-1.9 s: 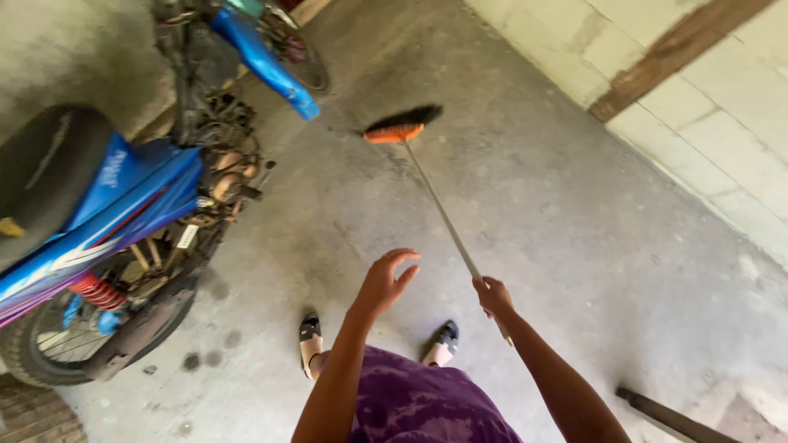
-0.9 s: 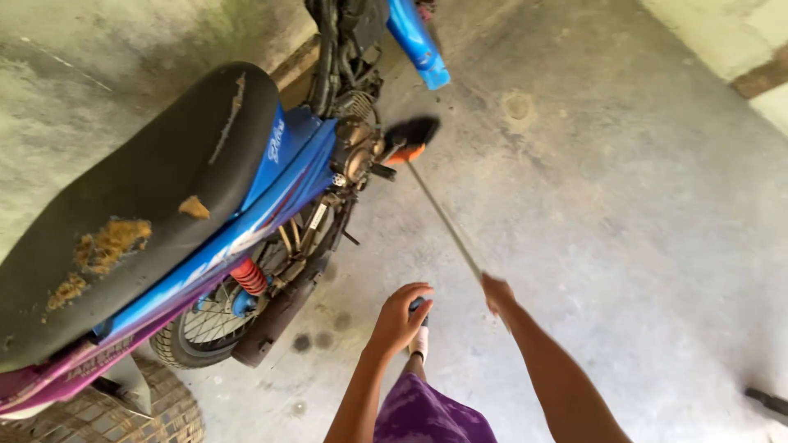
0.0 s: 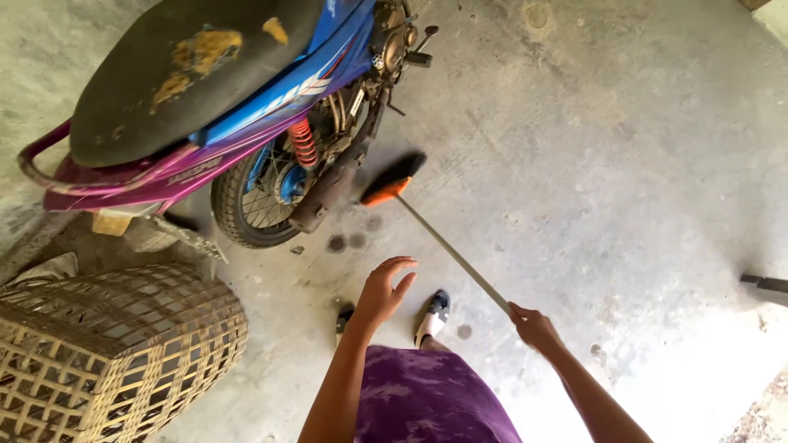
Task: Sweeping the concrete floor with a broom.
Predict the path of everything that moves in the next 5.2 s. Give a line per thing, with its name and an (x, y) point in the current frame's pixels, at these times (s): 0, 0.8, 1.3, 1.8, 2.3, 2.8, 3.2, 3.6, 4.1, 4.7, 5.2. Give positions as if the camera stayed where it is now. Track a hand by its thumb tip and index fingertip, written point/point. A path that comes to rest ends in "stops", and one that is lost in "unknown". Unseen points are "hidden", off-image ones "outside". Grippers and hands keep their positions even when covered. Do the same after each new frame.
broom with orange head, black bristles and grey handle: (448, 249) (455, 337) (340, 373) (338, 409) outside outside outside (351, 405) outside (357, 328) (530, 374)
left hand: (414, 275)/(414, 264) (304, 376)/(310, 359) outside/(271, 431) outside outside outside outside outside outside outside outside/(421, 429)
right hand: (510, 314)/(510, 306) (458, 379)/(458, 369) (357, 435)/(367, 405) outside/(357, 442) outside outside outside outside outside (367, 367)/(370, 366) (524, 396)/(530, 406)

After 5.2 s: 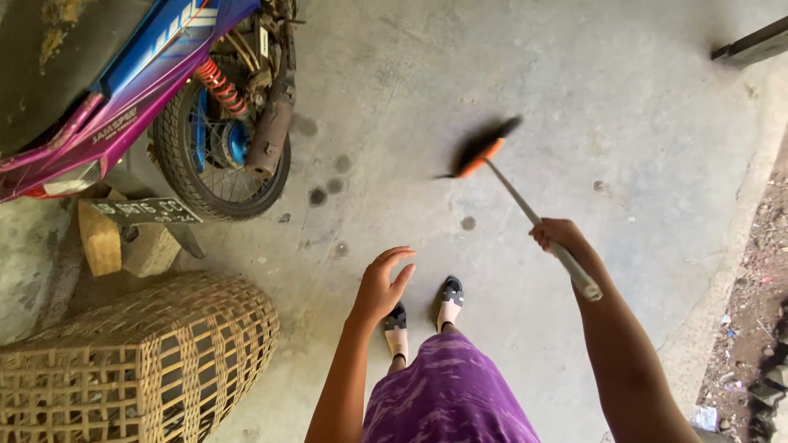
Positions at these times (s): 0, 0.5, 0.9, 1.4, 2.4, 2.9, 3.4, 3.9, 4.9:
broom with orange head, black bristles and grey handle: (523, 206) (435, 179) (383, 128) (386, 35) (469, 130) (566, 234) (586, 284) (491, 316) (703, 410)
left hand: (412, 266)/(412, 254) (430, 205)/(429, 194) (360, 109)/(359, 102) (334, 34)/(336, 33) (467, 49)/(469, 46) (551, 196)/(550, 187) (581, 301)/(579, 287) (507, 426)/(507, 410) outside
right hand: (527, 227)/(535, 233) (466, 219)/(460, 202) (411, 149)/(406, 148) (412, 65)/(410, 60) (494, 166)/(490, 155) (592, 267)/(584, 263) (600, 328)/(596, 312) (515, 358)/(513, 355) outside

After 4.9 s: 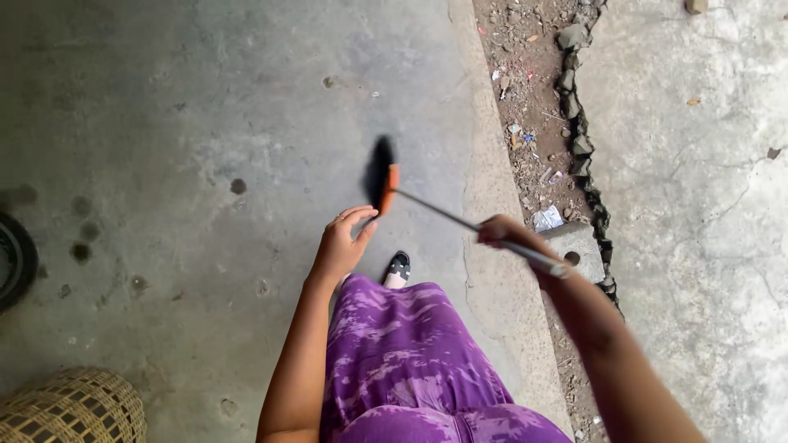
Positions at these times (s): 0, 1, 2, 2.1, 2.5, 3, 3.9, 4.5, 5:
broom with orange head, black bristles and grey handle: (449, 217) (321, 42) outside outside outside outside outside (319, 127) (326, 257)
left hand: (373, 222)/(372, 212) (400, 53)/(379, 62) outside outside outside outside outside (300, 203)/(294, 198) (288, 355)/(284, 346)
right hand: (475, 239)/(476, 242) (363, 68)/(345, 79) (355, 19)/(364, 17) (387, 8)/(395, 7) outside outside (353, 2)/outside (342, 132)/(341, 138) (340, 260)/(341, 264)

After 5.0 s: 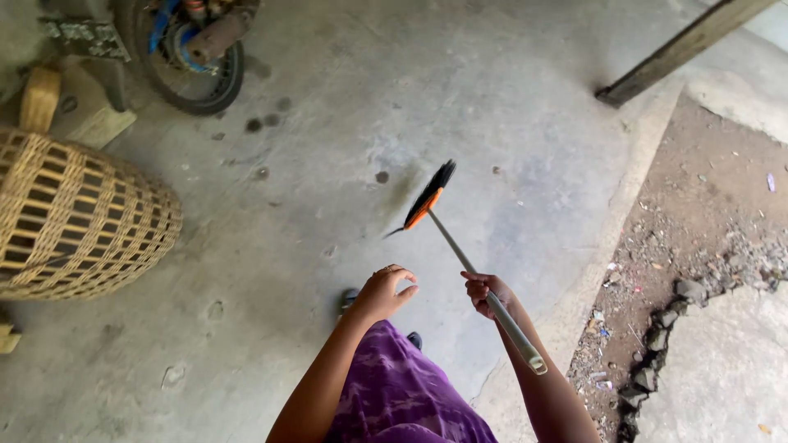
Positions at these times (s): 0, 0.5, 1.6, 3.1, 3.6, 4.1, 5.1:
broom with orange head, black bristles and grey handle: (462, 258) (260, 234) (108, 344) outside outside outside outside
left hand: (415, 288)/(412, 281) (210, 274)/(210, 268) (20, 397)/(27, 388) outside outside outside outside
right hand: (469, 269)/(468, 272) (275, 253)/(270, 255) (145, 388)/(147, 397) outside outside outside outside

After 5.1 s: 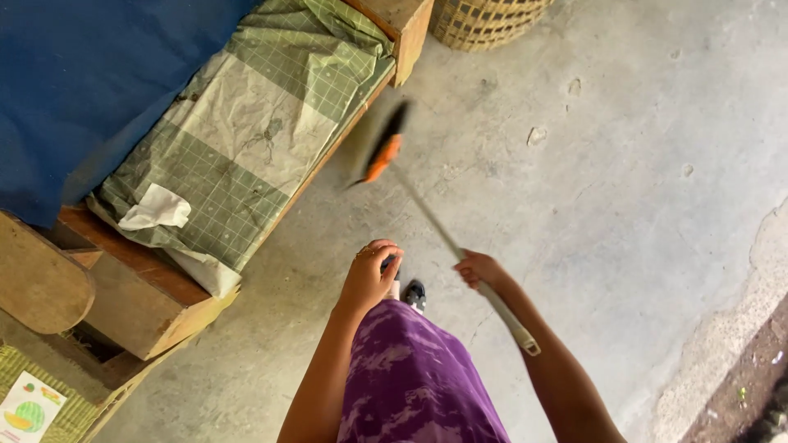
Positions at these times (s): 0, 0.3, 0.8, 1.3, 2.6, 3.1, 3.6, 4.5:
broom with orange head, black bristles and grey handle: (438, 228) (326, 266) (412, 273) (309, 353) outside (453, 380) (476, 272) (457, 180)
left hand: (399, 259)/(398, 252) (365, 288)/(366, 280) (167, 312)/(168, 305) (235, 365)/(237, 357) outside (416, 434)/(416, 423) (426, 315)/(426, 308) (498, 254)/(495, 247)
right hand: (455, 267)/(453, 251) (370, 285)/(376, 292) (413, 329)/(423, 308) (329, 396)/(330, 376) outside (460, 438)/(462, 410) (493, 296)/(487, 295) (467, 214)/(466, 214)

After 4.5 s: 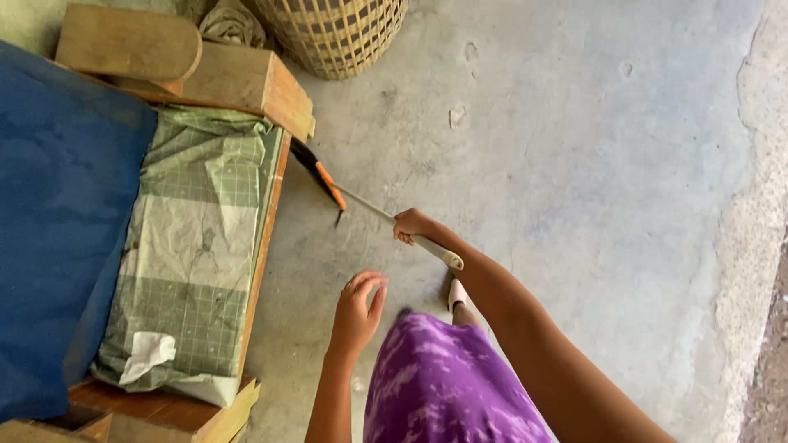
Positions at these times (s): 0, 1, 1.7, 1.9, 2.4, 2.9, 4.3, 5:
broom with orange head, black bristles and grey handle: (372, 208) (480, 186) (635, 345) (583, 356) (522, 410) outside (709, 292) outside
left hand: (384, 288)/(383, 281) (543, 206)/(541, 201) (495, 365)/(494, 356) (505, 405)/(503, 396) outside outside (769, 322)/(762, 314) outside
right hand: (396, 233)/(396, 233) (507, 234)/(500, 225) (634, 382)/(631, 378) (588, 411)/(589, 391) outside/(549, 434) outside (741, 332)/(724, 337) outside

